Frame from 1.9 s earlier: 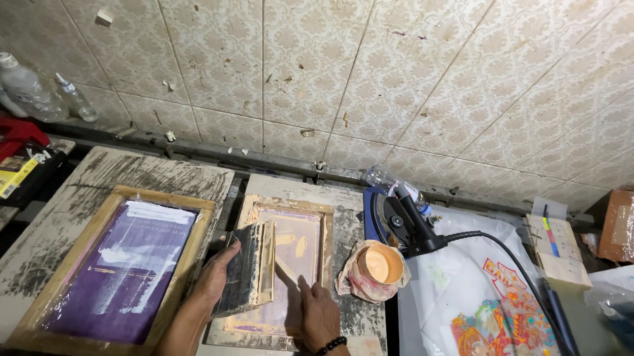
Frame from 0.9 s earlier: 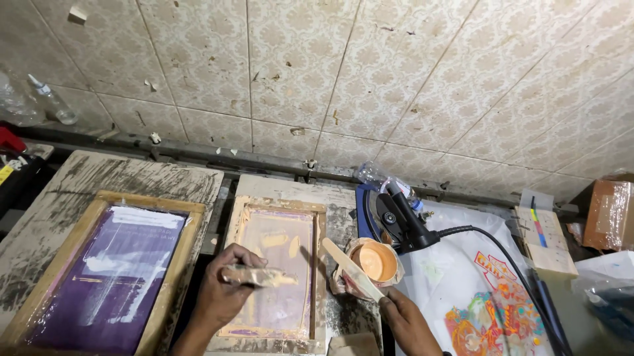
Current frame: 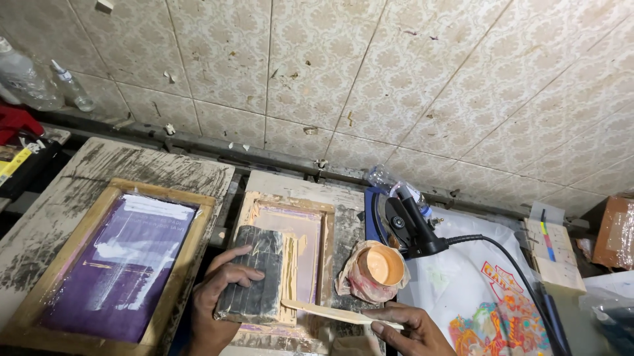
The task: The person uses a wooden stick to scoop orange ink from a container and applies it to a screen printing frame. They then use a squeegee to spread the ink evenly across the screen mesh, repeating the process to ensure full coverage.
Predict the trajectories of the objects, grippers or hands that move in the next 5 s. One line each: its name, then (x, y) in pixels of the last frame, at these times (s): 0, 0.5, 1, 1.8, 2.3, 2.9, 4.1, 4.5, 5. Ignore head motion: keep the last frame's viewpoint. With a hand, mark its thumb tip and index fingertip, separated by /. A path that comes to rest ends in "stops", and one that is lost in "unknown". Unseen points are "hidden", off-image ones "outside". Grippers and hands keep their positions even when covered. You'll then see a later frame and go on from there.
black-handled squeegee: (257, 276) (260, 291) (238, 289) (208, 286) (207, 286) (205, 288) (252, 278) (257, 282) (286, 231)
flat wooden stick: (342, 314) (349, 288) (330, 271) (287, 281) (302, 289) (299, 281) (389, 286) stops
left hand: (250, 284)/(247, 289) (218, 294)/(249, 301) (186, 293)/(218, 301) (186, 301)/(191, 296) (174, 295)/(187, 290) (158, 291)/(186, 292) (243, 289)/(232, 268) (247, 284)/(238, 286) (252, 284)/(248, 286)
right hand: (375, 327)/(360, 313) (377, 301)/(366, 291) (347, 287)/(349, 275) (301, 319)/(296, 292) (308, 339)/(310, 300) (316, 322)/(310, 294) (395, 298)/(398, 305) (272, 290)/(276, 282) (297, 231)/(291, 229)

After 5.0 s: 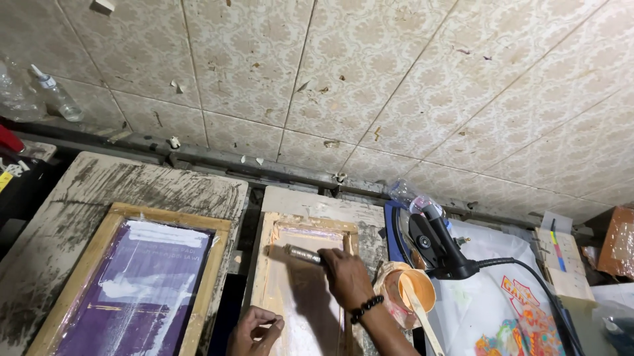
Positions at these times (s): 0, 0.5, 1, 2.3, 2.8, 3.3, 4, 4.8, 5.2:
black-handled squeegee: (313, 258) (305, 232) (303, 253) (305, 261) (301, 260) (303, 246) (306, 254) (297, 278) (310, 286)
left hand: (282, 319)/(276, 321) (273, 330)/(272, 329) (272, 332)/(269, 332) (270, 326)/(265, 339) unknown
right hand: (326, 258)/(319, 255) (324, 237)/(313, 226) (314, 248)/(308, 249) (317, 253)/(309, 256) (309, 261)/(302, 253) (319, 254)/(315, 251) (316, 253)/(310, 250) (311, 272)/(307, 275) (320, 283)/(318, 284)

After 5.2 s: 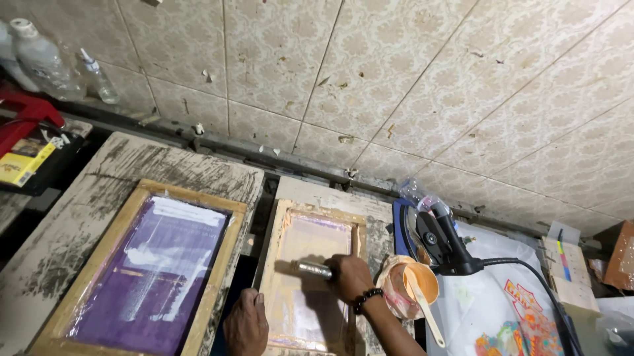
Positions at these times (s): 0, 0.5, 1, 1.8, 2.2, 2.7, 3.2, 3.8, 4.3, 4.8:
black-handled squeegee: (319, 270) (311, 260) (312, 232) (299, 302) (316, 313) (316, 248) (321, 252) (313, 247) (317, 228) (312, 267)
right hand: (329, 268)/(326, 268) (317, 269)/(314, 254) (328, 230)/(319, 229) (312, 292)/(303, 289) (320, 295)/(312, 297) (330, 248)/(321, 244) (332, 249)/(329, 250) (322, 248)/(316, 242) (331, 230)/(327, 230) (326, 255)/(317, 256)

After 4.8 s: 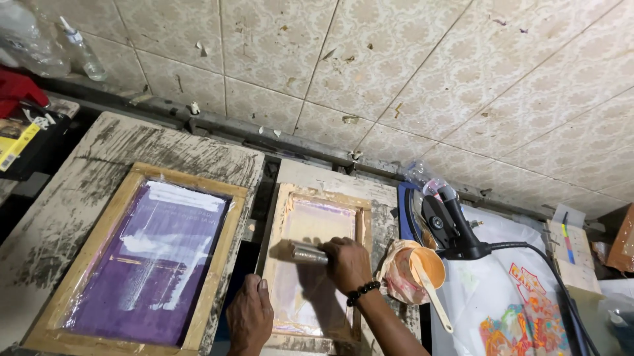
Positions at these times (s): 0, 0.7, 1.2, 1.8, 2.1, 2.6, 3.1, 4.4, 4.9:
black-handled squeegee: (316, 255) (325, 261) (320, 227) (318, 213) (312, 267) (313, 268) (312, 240) (305, 272) (306, 268)
right hand: (330, 242)/(321, 244) (337, 260)/(331, 261) (335, 231)/(326, 231) (332, 215)/(327, 213) (322, 254)/(319, 257) (316, 267)/(316, 259) (325, 237)/(320, 238) (315, 268)/(314, 267) (317, 261)/(312, 257)

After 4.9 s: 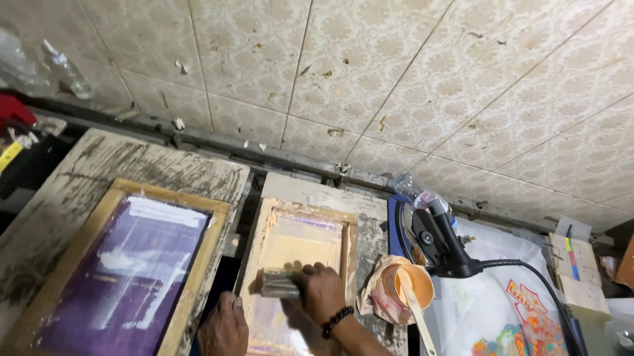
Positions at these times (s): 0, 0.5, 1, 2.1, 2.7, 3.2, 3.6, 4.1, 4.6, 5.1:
black-handled squeegee: (286, 283) (306, 246) (297, 244) (297, 265) (311, 228) (303, 283) (300, 246) (299, 239) (284, 294) (287, 280)
right hand: (298, 276)/(293, 271) (323, 247)/(319, 247) (310, 246)/(302, 245) (312, 266)/(306, 265) (325, 228)/(311, 221) (312, 280)/(315, 280) (312, 245)/(306, 245) (314, 238)/(306, 236) (295, 286)/(293, 286) (300, 282)/(295, 275)

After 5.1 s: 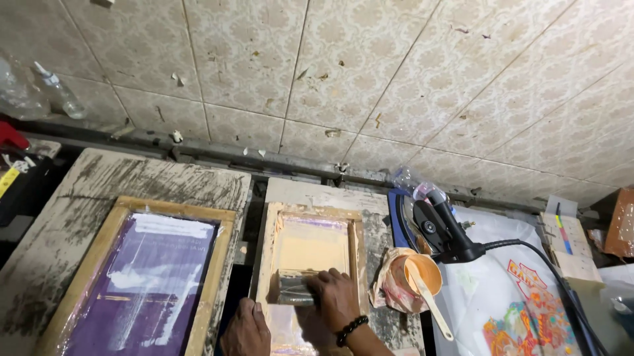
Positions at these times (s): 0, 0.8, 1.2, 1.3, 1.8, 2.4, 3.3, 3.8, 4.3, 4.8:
black-handled squeegee: (301, 287) (307, 292) (299, 282) (303, 296) (317, 232) (317, 293) (304, 231) (303, 306) (307, 285) (315, 239)
right hand: (314, 287)/(308, 280) (319, 284)/(318, 287) (310, 286)/(307, 270) (316, 285)/(312, 281) (330, 234)/(332, 233) (327, 295)/(329, 294) (316, 227)/(305, 220) (314, 296)/(312, 299) (321, 280)/(310, 277) (331, 242)/(327, 238)

